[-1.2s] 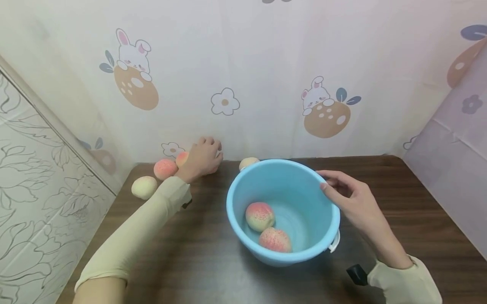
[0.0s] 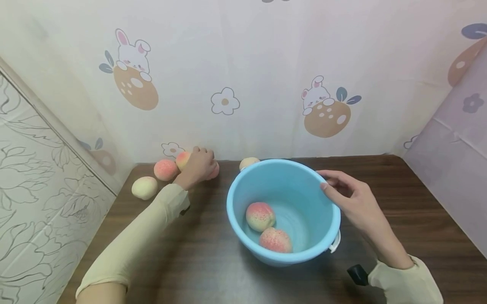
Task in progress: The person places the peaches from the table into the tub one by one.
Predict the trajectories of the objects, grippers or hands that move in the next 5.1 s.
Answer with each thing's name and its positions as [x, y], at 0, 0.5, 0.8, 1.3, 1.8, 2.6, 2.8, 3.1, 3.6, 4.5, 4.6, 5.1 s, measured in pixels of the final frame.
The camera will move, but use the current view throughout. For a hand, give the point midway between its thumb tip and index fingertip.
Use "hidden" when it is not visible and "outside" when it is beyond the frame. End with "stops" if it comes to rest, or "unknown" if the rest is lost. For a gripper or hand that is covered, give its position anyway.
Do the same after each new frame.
pink speckled peach: [209, 169] [209, 170] [209, 171] [210, 171] [214, 168] [227, 160] [230, 160] [240, 161] [254, 169] [278, 198] [278, 200] [285, 210]
left hand: [219, 162] [225, 168] [226, 173] [227, 174] [231, 166] [245, 154] [247, 151] [259, 152] [274, 162] [299, 204] [299, 207] [307, 221]

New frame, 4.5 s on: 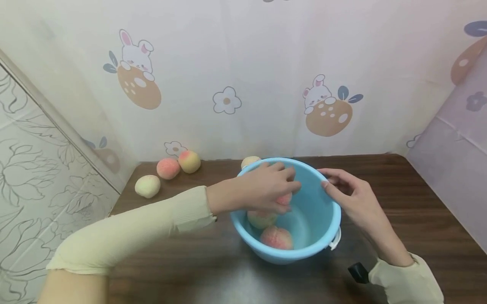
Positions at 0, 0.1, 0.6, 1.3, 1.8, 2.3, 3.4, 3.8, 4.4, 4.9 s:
pink speckled peach: [279, 196] [279, 198] [286, 208] [289, 213] [290, 215] stops
left hand: [300, 202] [300, 206] [308, 219] [309, 229] [309, 227] [307, 229] [307, 226] [303, 226] [300, 216] [295, 186]

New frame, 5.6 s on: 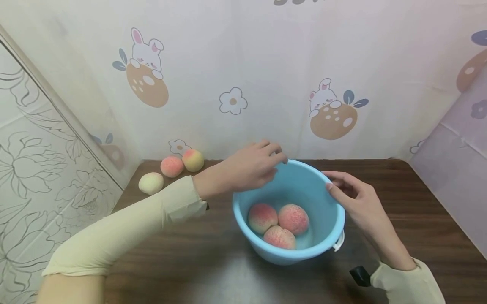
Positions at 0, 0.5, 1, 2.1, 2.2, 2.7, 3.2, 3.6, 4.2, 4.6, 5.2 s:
rosy pink peach: [172, 166] [172, 166] [172, 166] [172, 166] [172, 166] [172, 166] [173, 166] [174, 165] [173, 165] [174, 162] [184, 157]
left hand: [288, 168] [277, 159] [264, 153] [216, 144] [212, 145] [194, 150] [187, 162] [188, 165] [185, 165] [188, 157] [196, 155]

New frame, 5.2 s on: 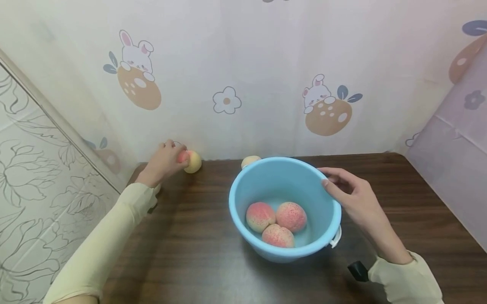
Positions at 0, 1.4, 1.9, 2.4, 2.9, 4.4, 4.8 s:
rosy pink peach: [178, 159] [217, 151] [228, 153] [248, 167] [263, 180] [273, 194] [273, 195]
left hand: [191, 156] [235, 151] [246, 154] [267, 170] [280, 187] [288, 206] [290, 205]

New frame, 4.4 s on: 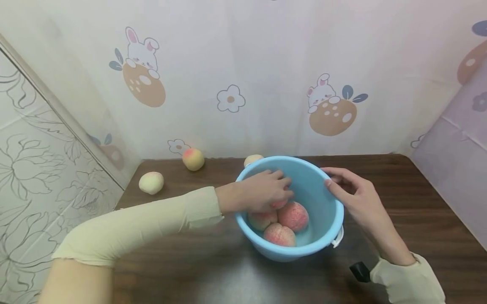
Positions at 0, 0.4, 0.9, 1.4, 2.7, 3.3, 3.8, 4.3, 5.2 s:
left hand: [290, 206] [292, 205] [292, 201] [289, 195] [256, 158] [233, 159] [214, 156] [198, 159] [167, 167]

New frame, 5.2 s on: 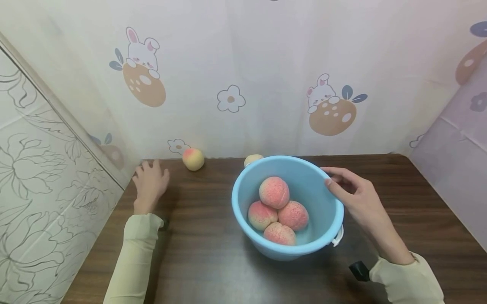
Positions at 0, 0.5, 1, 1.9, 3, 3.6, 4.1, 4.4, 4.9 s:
pale cream peach: hidden hidden hidden [154, 180] [166, 166] [183, 163] [199, 164] [211, 167] [231, 173]
left hand: [167, 166] [166, 175] [164, 176] [164, 176] [182, 163] [200, 159] [217, 160] [230, 164] [249, 171]

